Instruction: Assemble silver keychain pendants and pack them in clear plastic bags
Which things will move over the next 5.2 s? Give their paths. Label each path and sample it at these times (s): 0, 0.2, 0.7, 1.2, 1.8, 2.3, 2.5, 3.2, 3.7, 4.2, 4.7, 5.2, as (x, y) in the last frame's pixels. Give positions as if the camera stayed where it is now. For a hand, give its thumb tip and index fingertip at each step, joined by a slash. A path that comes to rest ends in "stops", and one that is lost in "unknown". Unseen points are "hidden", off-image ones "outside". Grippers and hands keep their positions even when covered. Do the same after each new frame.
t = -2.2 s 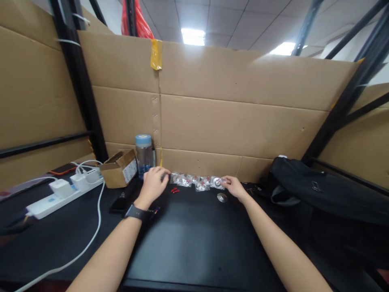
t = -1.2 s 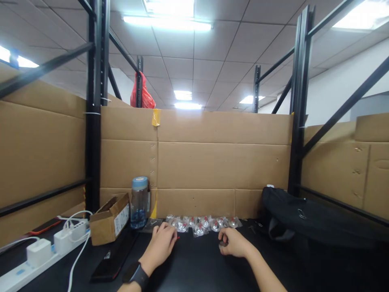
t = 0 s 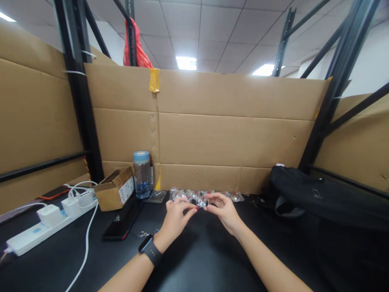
silver round pendant disc: (204, 202) (202, 204) (200, 209) (200, 210) (199, 211) (204, 229) (205, 233) stops
silver round pendant disc: hidden hidden hidden hidden hidden hidden hidden (225, 222) (226, 219) (215, 206) (199, 213) (199, 213)
small red pin: (198, 208) (199, 211) hidden hidden hidden (208, 225) stops
small red pin: hidden hidden hidden hidden hidden hidden hidden hidden (189, 213) (197, 212) hidden hidden
left hand: (198, 209)/(199, 211) (199, 211)/(200, 213) (196, 211)/(197, 213) (194, 211)/(197, 213) (197, 212)/(197, 215) (177, 216)/(177, 207) (176, 213)/(176, 210) (181, 211)/(183, 214) (188, 215)/(188, 214) (195, 212)/(196, 213) stops
right hand: (208, 209)/(209, 199) (205, 212)/(207, 200) (199, 220)/(200, 204) (197, 221)/(199, 208) (202, 212)/(201, 216) (207, 219)/(208, 224) (210, 221)/(211, 224) (231, 231)/(221, 218) (232, 230)/(223, 216) (211, 216)/(208, 201) (199, 225)/(196, 207) (197, 225)/(196, 208)

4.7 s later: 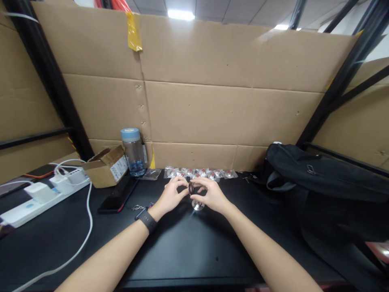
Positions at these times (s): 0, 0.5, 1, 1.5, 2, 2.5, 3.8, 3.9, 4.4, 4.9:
silver round pendant disc: (198, 205) (198, 205) (198, 205) (198, 205) (198, 205) (198, 205) (200, 204) (198, 204) (194, 203) (195, 192)
silver round pendant disc: (192, 188) (192, 188) (192, 187) (191, 187) (193, 189) (191, 190) (212, 194) (213, 195) (211, 195) (206, 196)
left hand: (192, 189)/(192, 190) (190, 189)/(191, 190) (191, 189)/(192, 189) (191, 188)/(191, 189) (195, 198)/(196, 183) (195, 200)/(193, 186) (200, 203)/(202, 203) (199, 202)/(198, 205) (194, 199)/(193, 204) (192, 190)/(194, 192)
right hand: (191, 198)/(190, 182) (190, 199)/(189, 184) (190, 197)/(191, 184) (195, 188)/(196, 191) (194, 189)/(194, 193) (200, 188)/(199, 192) (217, 193)/(215, 193) (217, 193)/(215, 194) (217, 192)/(216, 194) (209, 192)/(209, 194)

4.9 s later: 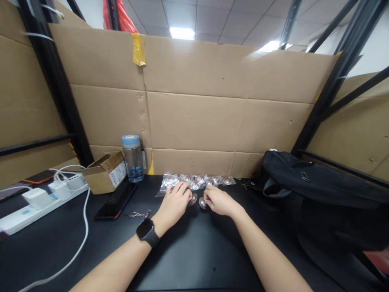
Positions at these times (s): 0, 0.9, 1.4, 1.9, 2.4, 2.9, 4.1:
silver round pendant disc: (193, 199) (180, 182) (186, 190) (188, 194) (197, 191) (197, 196) hidden
silver round pendant disc: (203, 203) (206, 181) (191, 191) (191, 194) (199, 190) (198, 196) hidden
small red pin: hidden (175, 182) (180, 186) (185, 189) (190, 193) hidden hidden
small red pin: hidden (210, 180) (208, 184) (206, 188) (204, 191) (203, 194) hidden
clear plastic zip bag: (162, 191) hidden hidden hidden (167, 191) (188, 202) (188, 205)
left hand: (189, 196)/(191, 198) (177, 182)/(179, 183) (186, 190)/(187, 192) (186, 191)/(186, 194) (163, 190)/(169, 187) (185, 207)/(186, 203) (190, 217)/(194, 192)
right hand: (206, 199)/(206, 201) (205, 180)/(206, 183) (192, 191)/(193, 192) (190, 195)/(188, 185) (192, 196)/(192, 184) (196, 206)/(195, 193) (191, 201)/(191, 193)

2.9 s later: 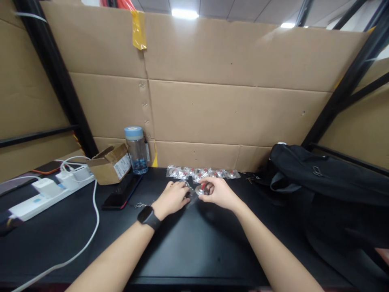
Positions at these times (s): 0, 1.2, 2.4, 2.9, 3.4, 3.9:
clear plastic zip bag: (192, 195) (192, 198) (191, 192) (194, 190) (230, 178) (234, 176)
left hand: (189, 199)/(190, 196) (194, 210)/(198, 186) (185, 192)/(190, 191) (188, 192)/(189, 195) (189, 201)/(192, 198) (181, 201)/(188, 196)
right hand: (201, 199)/(199, 186) (195, 194)/(195, 187) (198, 197)/(191, 191) (196, 195)/(194, 190) (232, 182)/(228, 175) (211, 188)/(208, 193)

